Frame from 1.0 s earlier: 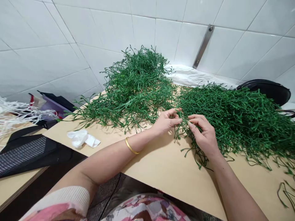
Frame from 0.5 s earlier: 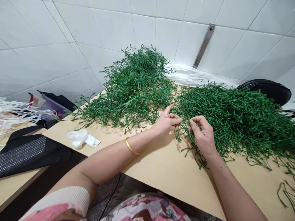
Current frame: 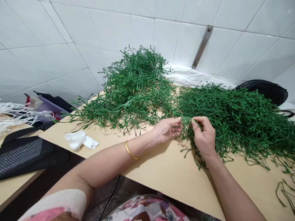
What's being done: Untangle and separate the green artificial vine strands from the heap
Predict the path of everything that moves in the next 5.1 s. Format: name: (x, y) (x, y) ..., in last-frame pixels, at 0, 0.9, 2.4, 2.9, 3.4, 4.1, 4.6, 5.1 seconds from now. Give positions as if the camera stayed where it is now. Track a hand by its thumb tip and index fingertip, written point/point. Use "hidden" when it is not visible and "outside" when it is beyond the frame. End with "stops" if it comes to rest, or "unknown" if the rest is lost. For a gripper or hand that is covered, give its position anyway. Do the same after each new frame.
small bunch of green vine strands: (185, 125) (185, 131) (175, 128) (176, 130) (177, 132) (178, 131) (175, 132) (172, 130)
left hand: (182, 118)/(180, 122) (189, 135)/(189, 134) (180, 118)/(177, 119) (182, 121)/(179, 122) (183, 122)/(184, 123) (185, 121)/(182, 125) (184, 124)/(182, 133) (183, 122)/(179, 126)
right hand: (193, 122)/(192, 122) (187, 123)/(187, 127) (193, 125)/(189, 121) (181, 127)/(180, 125) (184, 126)/(184, 131) (188, 127)/(188, 136) (187, 127)/(185, 130) (195, 121)/(191, 125)

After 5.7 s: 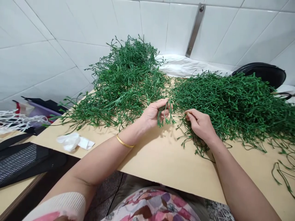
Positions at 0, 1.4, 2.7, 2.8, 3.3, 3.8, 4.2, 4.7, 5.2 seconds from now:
small bunch of green vine strands: (165, 114) (177, 125) (179, 129) (179, 129) (172, 125) (172, 126) (170, 128) (170, 124) (172, 128)
left hand: (170, 100)/(167, 104) (181, 114)/(175, 119) (185, 119)/(181, 123) (186, 120)/(182, 124) (181, 112)/(176, 117) (183, 115)/(175, 119) (183, 114)/(174, 118) (178, 112)/(175, 114) (181, 116)/(175, 118)
right hand: (189, 115)/(185, 116) (180, 119)/(177, 118) (191, 118)/(188, 124) (192, 118)/(190, 125) (183, 120)/(177, 118) (182, 122)/(180, 125) (191, 114)/(191, 122) (182, 119)/(180, 124) (174, 122)/(174, 121)

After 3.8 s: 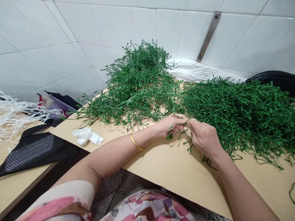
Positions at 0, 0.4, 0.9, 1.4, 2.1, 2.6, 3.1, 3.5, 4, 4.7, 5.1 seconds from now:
small bunch of green vine strands: (179, 130) (178, 132) (177, 128) (180, 132) (179, 127) (181, 135) (177, 130) (179, 125) (186, 126) (184, 127) (183, 130)
left hand: (193, 120)/(183, 123) (193, 118)/(183, 122) (187, 116)/(183, 118) (189, 120)/(183, 122) (189, 120)/(182, 128) (197, 125)/(191, 132) (189, 112)/(190, 120) (186, 114)/(186, 114) (188, 117)/(185, 115) (187, 125)/(183, 120) (186, 127)/(184, 120)
right hand: (191, 127)/(188, 130) (202, 120)/(200, 128) (190, 123)/(188, 129) (182, 126)/(181, 125) (187, 125)/(189, 132) (202, 126)/(200, 136) (214, 115)/(210, 128) (200, 120)/(197, 117) (189, 124)/(185, 124) stops

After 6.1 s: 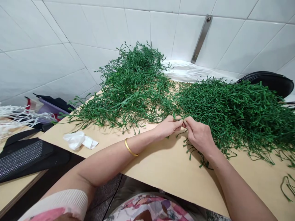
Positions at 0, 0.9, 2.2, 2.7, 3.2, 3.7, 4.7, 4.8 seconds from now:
left hand: (187, 121)/(183, 128) (182, 116)/(182, 116) (186, 121)/(182, 121) (186, 126)/(180, 125) (183, 125)/(179, 125) (186, 116)/(184, 122) (179, 115)/(180, 117) (179, 116)/(181, 118)
right hand: (186, 124)/(185, 128) (198, 118)/(194, 120) (186, 126)/(185, 121) (190, 125)/(187, 124) (185, 126)/(182, 125) (183, 125)/(178, 127) (190, 121)/(190, 124) (182, 125)/(181, 123)

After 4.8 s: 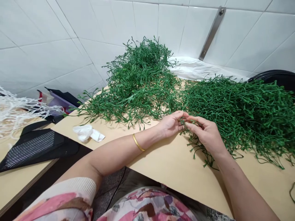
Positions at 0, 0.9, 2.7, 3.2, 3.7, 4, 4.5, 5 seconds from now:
small bunch of green vine strands: (184, 125) (186, 126) (188, 121) (187, 124) (183, 132) (196, 131) (191, 127) (194, 124)
left hand: (185, 114)/(186, 116) (187, 115)/(185, 116) (183, 114)/(186, 116) (187, 115)/(190, 117) (181, 114)/(182, 115) (195, 123)/(195, 128) (199, 130)/(193, 133) (189, 114)/(187, 115)
right hand: (188, 124)/(187, 121) (187, 124)/(185, 127) (201, 116)/(202, 125) (181, 125)/(184, 120) (178, 133)/(184, 141) (205, 116)/(209, 118) (196, 121)/(197, 125) (200, 119)/(200, 123)

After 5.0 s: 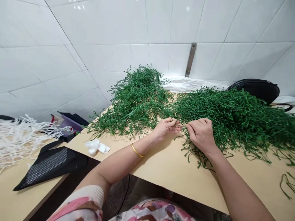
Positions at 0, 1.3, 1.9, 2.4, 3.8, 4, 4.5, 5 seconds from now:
small bunch of green vine strands: (183, 129) (180, 129) (181, 128) (175, 128) (175, 128) (175, 131) (175, 129) (175, 128)
left hand: (178, 121)/(178, 122) (182, 127)/(180, 129) (177, 127)/(176, 133) (177, 125)/(175, 125) (175, 120)/(172, 123) (178, 122)/(172, 126) stops
right hand: (188, 125)/(189, 128) (182, 128)/(183, 128) (187, 127)/(185, 127) (179, 129)/(177, 125) (183, 130)/(180, 123) (180, 130)/(179, 126) (180, 128)/(177, 125) (181, 125)/(176, 125)

